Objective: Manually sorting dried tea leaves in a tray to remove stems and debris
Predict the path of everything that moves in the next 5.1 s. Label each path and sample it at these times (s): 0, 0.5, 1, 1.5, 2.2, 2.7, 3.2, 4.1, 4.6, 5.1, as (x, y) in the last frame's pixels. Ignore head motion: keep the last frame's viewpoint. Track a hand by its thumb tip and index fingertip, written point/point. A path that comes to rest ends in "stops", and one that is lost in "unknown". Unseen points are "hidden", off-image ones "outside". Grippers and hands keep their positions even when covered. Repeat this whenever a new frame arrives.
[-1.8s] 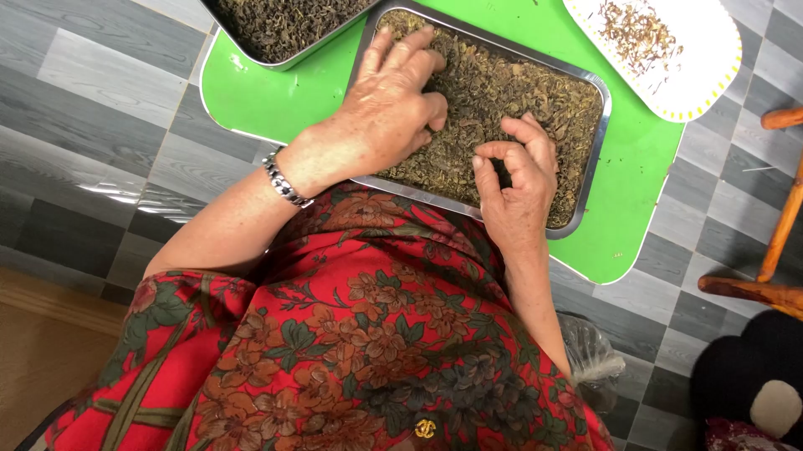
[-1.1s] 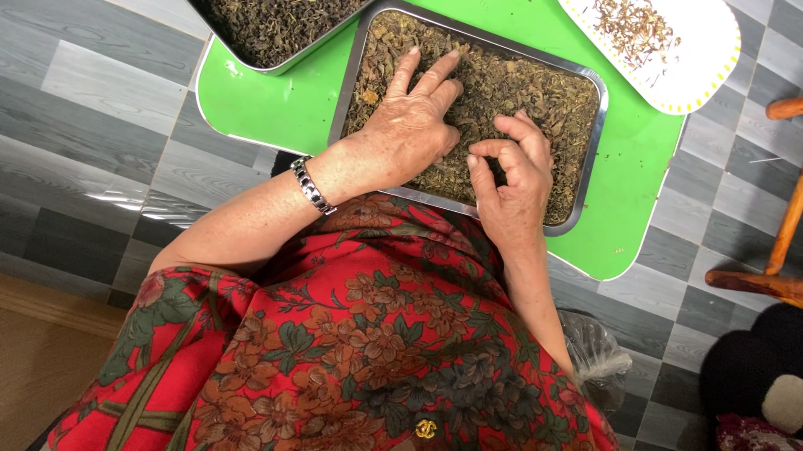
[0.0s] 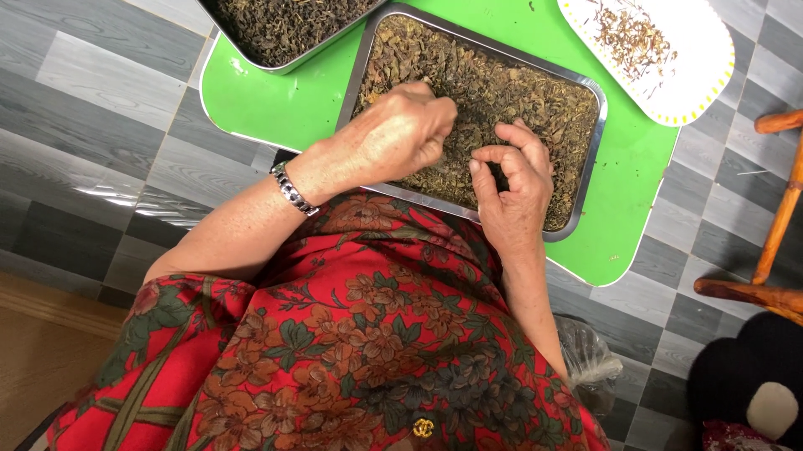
left hand: (420, 133)/(429, 142) (348, 43)/(356, 52) unknown
right hand: (478, 159)/(478, 156) (458, 162)/(462, 155) (460, 162)/(465, 153) (457, 150)/(469, 144) (483, 155)/(489, 153) (488, 162)/(494, 159) stops

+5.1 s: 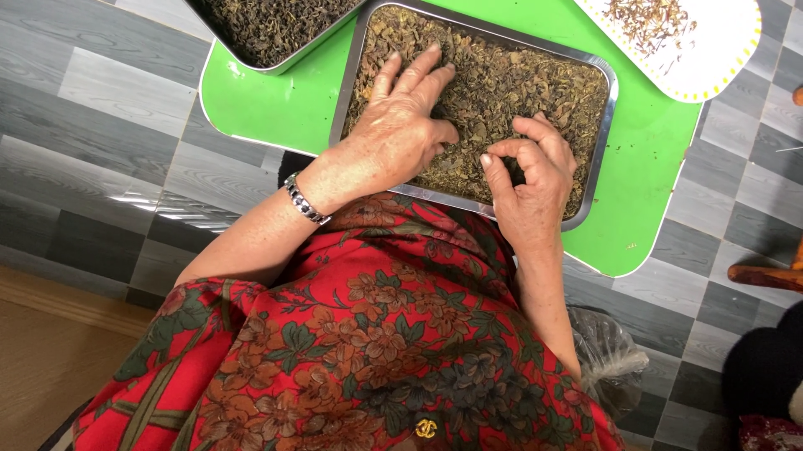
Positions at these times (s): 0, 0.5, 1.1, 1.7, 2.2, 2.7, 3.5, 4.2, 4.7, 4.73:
small dried tea leaf: hidden hidden hidden hidden hidden (445, 127) (421, 121) hidden hidden hidden
left hand: (433, 149)/(452, 140) (454, 143)/(434, 154) (404, 153)/(409, 133) (445, 148)/(433, 151) (455, 130)/(446, 145) (445, 129)/(442, 119) (421, 128)/(415, 122) (400, 114)/(401, 125) (386, 107)/(405, 114) (384, 107)/(405, 113)
right hand: (487, 154)/(493, 152) (487, 155)/(492, 152) (486, 155)/(492, 152) (486, 156)/(490, 153) (485, 156)/(490, 153) (484, 156)/(490, 153) (468, 152)/(474, 146) (453, 136)/(451, 136) (412, 159)/(402, 161) (407, 162)/(397, 158)

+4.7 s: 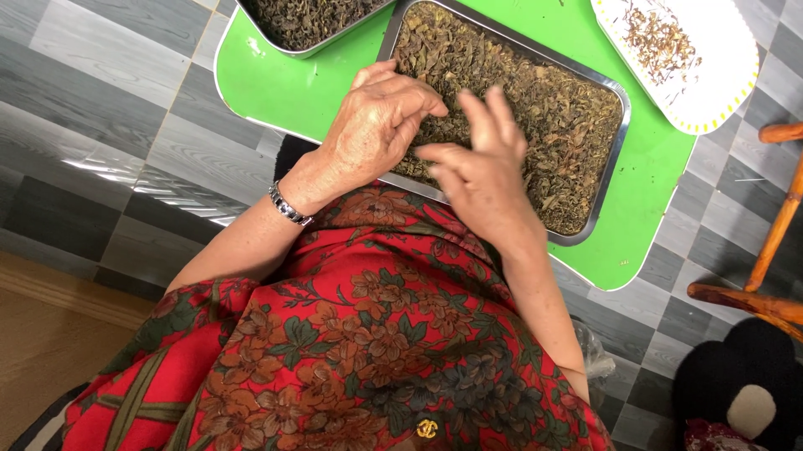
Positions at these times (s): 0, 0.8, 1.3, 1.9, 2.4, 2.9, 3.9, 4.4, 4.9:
left hand: (421, 106)/(441, 115) (418, 101)/(441, 112) (411, 105)/(442, 111) (420, 109)/(442, 111) (470, 162)/(466, 140) (468, 153)/(465, 148) (474, 153)/(468, 145) (476, 153)/(473, 145) (431, 72)/(430, 73)
right hand: (434, 163)/(423, 158) (435, 149)/(437, 145) (432, 167)/(416, 167) (442, 156)/(445, 151) (478, 151)/(483, 141) (482, 149)/(477, 142) (485, 152)/(465, 149) (479, 149)/(469, 156) (482, 149)/(474, 155)

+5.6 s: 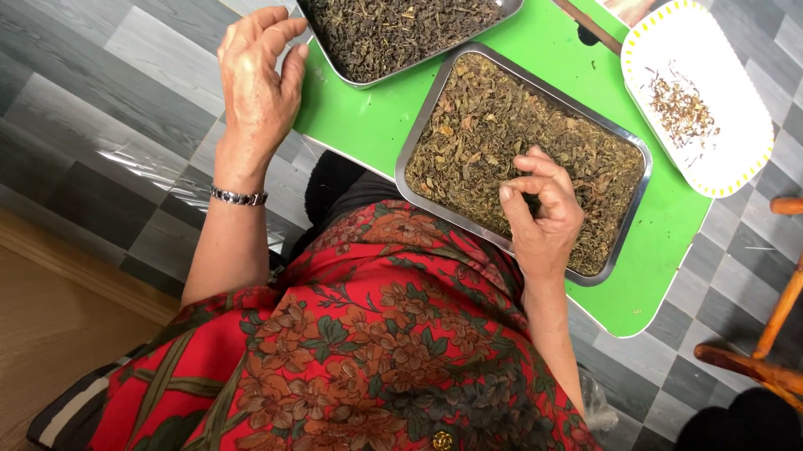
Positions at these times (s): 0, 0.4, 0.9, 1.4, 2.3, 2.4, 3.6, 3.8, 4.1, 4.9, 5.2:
left hand: (303, 46)/(303, 22) (372, 75)/(368, 62) (450, 184)/(466, 159) (472, 162)/(471, 157) (499, 155)/(495, 154) (501, 150)/(494, 153) (488, 159)/(486, 156) (450, 176)/(460, 166) (451, 174)/(449, 172) (498, 153)/(493, 156) (505, 154)/(501, 160)
right hand: (506, 186)/(508, 187) (520, 186)/(521, 186) (544, 214)/(549, 214) (544, 217)/(545, 218) (541, 219)/(542, 219) (540, 220)/(541, 219) (532, 219)/(536, 218) (533, 217)/(535, 218) (533, 219)/(535, 218) (529, 216)/(532, 218) (525, 215)/(526, 212)

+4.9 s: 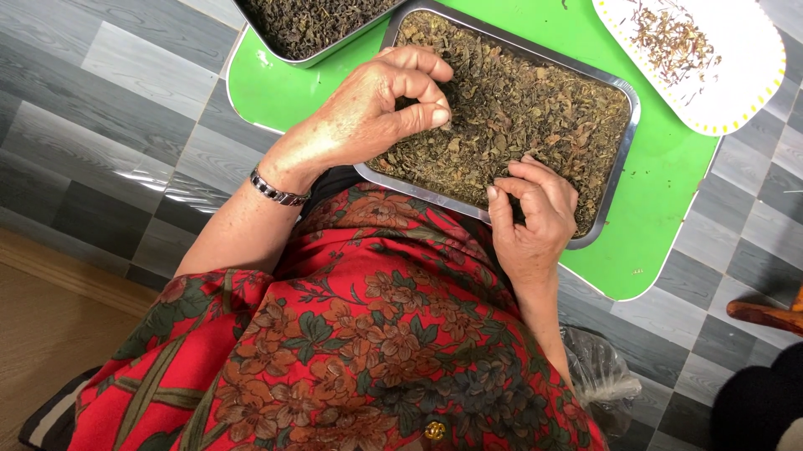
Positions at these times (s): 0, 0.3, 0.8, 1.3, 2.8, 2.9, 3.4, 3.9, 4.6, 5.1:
dried tea leaf with stem: (448, 124) (455, 125) (459, 134) (469, 133) hidden hidden hidden hidden hidden hidden
left hand: (447, 118)/(444, 121) (452, 117)/(452, 124) (457, 127)/(453, 138) (462, 131)/(469, 135) (430, 156)/(420, 166) (433, 154)/(423, 164) (462, 137)/(452, 127) (454, 130)/(458, 118) (427, 143)/(427, 144) (427, 174)/(428, 168)
right hand: (497, 183)/(501, 184) (486, 181)/(487, 178) (463, 143)/(471, 135) (472, 133)/(477, 143) (503, 145)/(504, 143) (503, 145)/(505, 143) (502, 147)/(504, 142) (494, 153)/(496, 151) (488, 159)/(490, 157) (490, 161)/(490, 160)

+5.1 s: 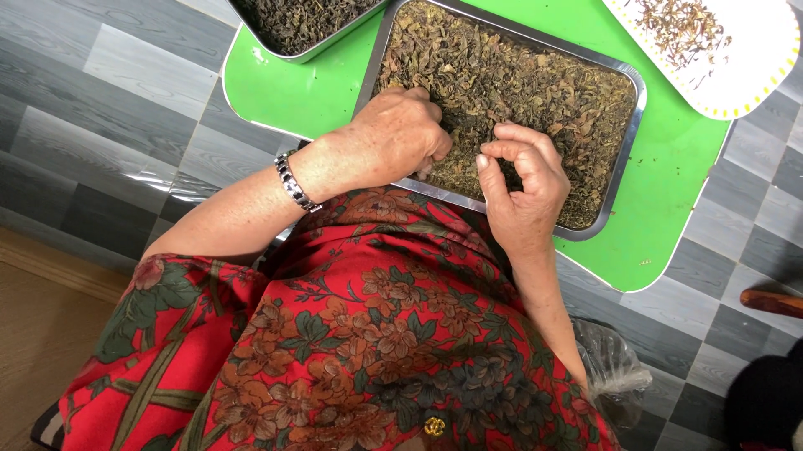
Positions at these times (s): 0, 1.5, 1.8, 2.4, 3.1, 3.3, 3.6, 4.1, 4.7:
left hand: (425, 166)/(425, 160) (463, 154)/(479, 138) (478, 165)/(482, 156) (411, 57)/(409, 56) (329, 29)/(345, 35) (408, 116)/(403, 108) (416, 131)/(407, 136) (448, 154)/(459, 129) (454, 142)/(461, 115)

